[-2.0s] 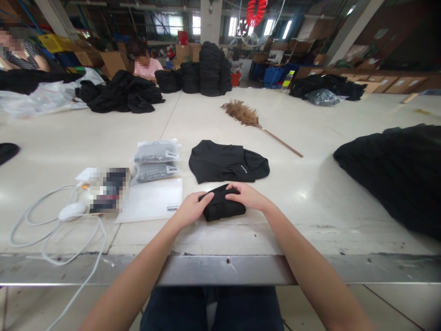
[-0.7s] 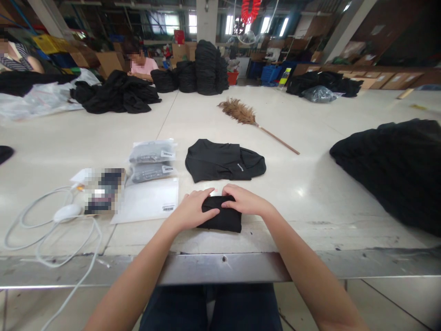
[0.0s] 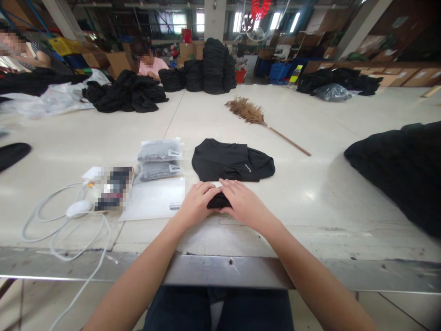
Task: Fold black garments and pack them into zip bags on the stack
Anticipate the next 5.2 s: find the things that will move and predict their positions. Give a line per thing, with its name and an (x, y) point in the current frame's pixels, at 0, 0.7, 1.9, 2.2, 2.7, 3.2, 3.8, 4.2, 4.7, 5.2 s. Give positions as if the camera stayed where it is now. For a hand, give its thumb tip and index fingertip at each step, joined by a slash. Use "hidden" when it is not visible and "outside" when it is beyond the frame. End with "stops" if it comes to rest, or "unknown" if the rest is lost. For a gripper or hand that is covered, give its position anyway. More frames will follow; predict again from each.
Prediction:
black garment: (219, 200) (221, 195) (261, 221) (252, 249) (253, 250) (253, 259) (248, 259) (247, 240) (240, 224) (241, 217)
frosted zip bag: (155, 199) (157, 200) (222, 208) (226, 209) (225, 209) (225, 208) (224, 206) (230, 199) (225, 196) (226, 196)
left hand: (221, 208)/(223, 192) (161, 188)/(169, 177) (235, 238)/(241, 237) (232, 236)/(230, 228) (233, 229)/(230, 227) (233, 236)/(231, 229) (235, 223)/(233, 227) (236, 223)/(238, 222) (220, 220)/(222, 221) (215, 202)/(216, 202)
right hand: (223, 209)/(216, 190) (238, 199)/(220, 189) (269, 224)/(259, 207) (266, 250)/(256, 225) (268, 252)/(257, 229) (265, 261)/(245, 240) (262, 262)/(241, 241) (258, 237)/(241, 218) (259, 227)/(240, 203) (255, 222)/(244, 199)

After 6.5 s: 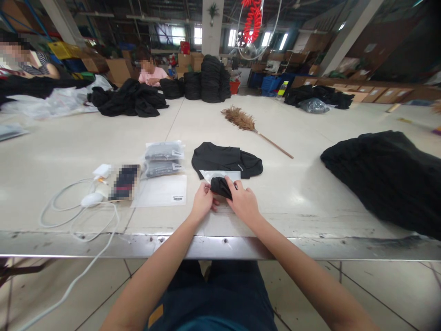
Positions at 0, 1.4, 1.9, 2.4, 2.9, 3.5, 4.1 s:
left hand: (215, 187)/(213, 189) (207, 185)/(206, 187) (220, 202)/(226, 193) (225, 193)/(223, 192) (222, 197)/(229, 189) (225, 184)/(230, 179) (219, 192)/(232, 183)
right hand: (226, 196)/(226, 178) (220, 196)/(216, 180) (236, 194)/(234, 191) (234, 194)/(233, 197) (239, 196)/(237, 197) (241, 198)/(238, 198) (240, 189)/(236, 190)

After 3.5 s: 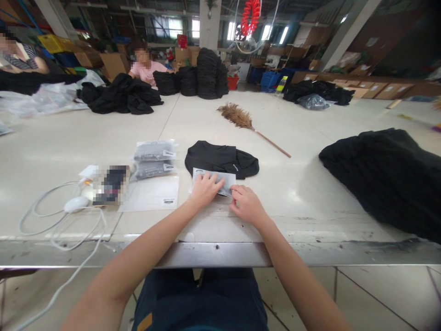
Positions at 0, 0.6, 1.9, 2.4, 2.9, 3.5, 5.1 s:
frosted zip bag: (215, 182) (214, 183) (213, 182) (214, 184) (221, 198) (223, 202) (216, 193)
left hand: (218, 187)/(224, 181) (212, 195)/(226, 185) (192, 198)/(198, 196) (198, 196)/(203, 196) (193, 184)/(195, 184) (240, 202)/(238, 191) (198, 181)/(190, 170)
right hand: (235, 201)/(232, 201) (234, 191)/(230, 192) (212, 201)/(208, 196) (207, 198)/(205, 200) (251, 187)/(247, 189) (238, 187)/(239, 189) (234, 178)/(238, 181)

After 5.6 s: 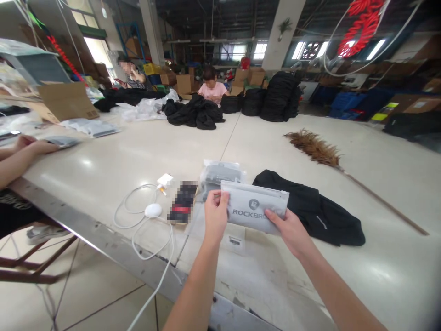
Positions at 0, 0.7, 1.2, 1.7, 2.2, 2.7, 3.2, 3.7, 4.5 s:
frosted zip bag: (254, 207) (226, 172) stops
black garment: (310, 208) (310, 208) (308, 205) (327, 242) (348, 271) (332, 283) (338, 280) (324, 259) (317, 256)
left hand: (227, 191)/(223, 194) (230, 169)/(228, 165) (278, 194)/(279, 187) (295, 276)/(305, 265) (323, 297)/(328, 299) (292, 236)/(291, 228) (346, 291)/(330, 259) (323, 269)/(306, 236) (299, 249)/(294, 230)
right hand: (266, 208)/(264, 203) (238, 173)/(246, 173) (285, 223)/(286, 207) (364, 296)/(343, 272) outside/(402, 325) (367, 259)/(356, 258) (349, 264)/(347, 256) (383, 269)/(379, 255) (406, 283)/(397, 277)

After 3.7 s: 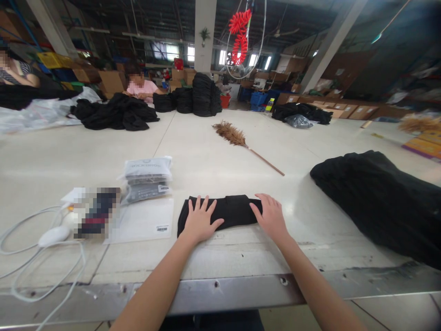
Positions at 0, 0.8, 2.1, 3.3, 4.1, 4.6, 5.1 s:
black garment: (228, 212) (226, 213) (236, 190) (231, 233) (220, 225) (217, 227) (217, 228)
left hand: (223, 219)/(216, 201) (211, 212)/(209, 200) (243, 200)/(246, 202) (225, 257)/(237, 256) (200, 227)/(206, 223) (202, 216)/(200, 205) (205, 209)/(202, 210)
right hand: (254, 204)/(254, 196) (265, 207)/(264, 206) (267, 208)/(277, 195) (241, 222)/(237, 207) (217, 213)/(212, 195) (213, 214)/(215, 205) (217, 220)/(218, 211)

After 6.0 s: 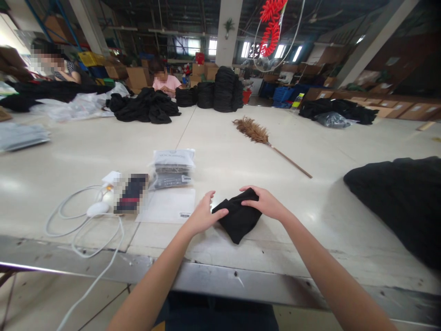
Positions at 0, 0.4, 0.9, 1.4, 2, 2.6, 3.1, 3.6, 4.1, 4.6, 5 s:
black garment: (238, 216) (245, 223) (230, 208) (232, 206) (239, 219) (239, 209) (235, 214) (233, 209) (232, 215) (228, 224) (226, 216)
left hand: (224, 207)/(216, 192) (240, 225)/(232, 212) (220, 215)/(208, 202) (197, 227)/(198, 207) (232, 212)/(227, 212) (247, 223)/(241, 201) (232, 213)/(221, 187) (232, 227)/(218, 186) (229, 210)/(223, 187) (227, 219)/(227, 200) (202, 195)/(199, 185)
right hand: (242, 202)/(241, 193) (243, 204)/(244, 199) (226, 226)/(224, 206) (236, 232)/(228, 216) (241, 211)/(243, 208) (246, 192)/(243, 188) (237, 219)/(237, 209) (246, 216)/(235, 212) (240, 221)/(236, 211) (231, 237)/(226, 204) (232, 219)/(230, 213)

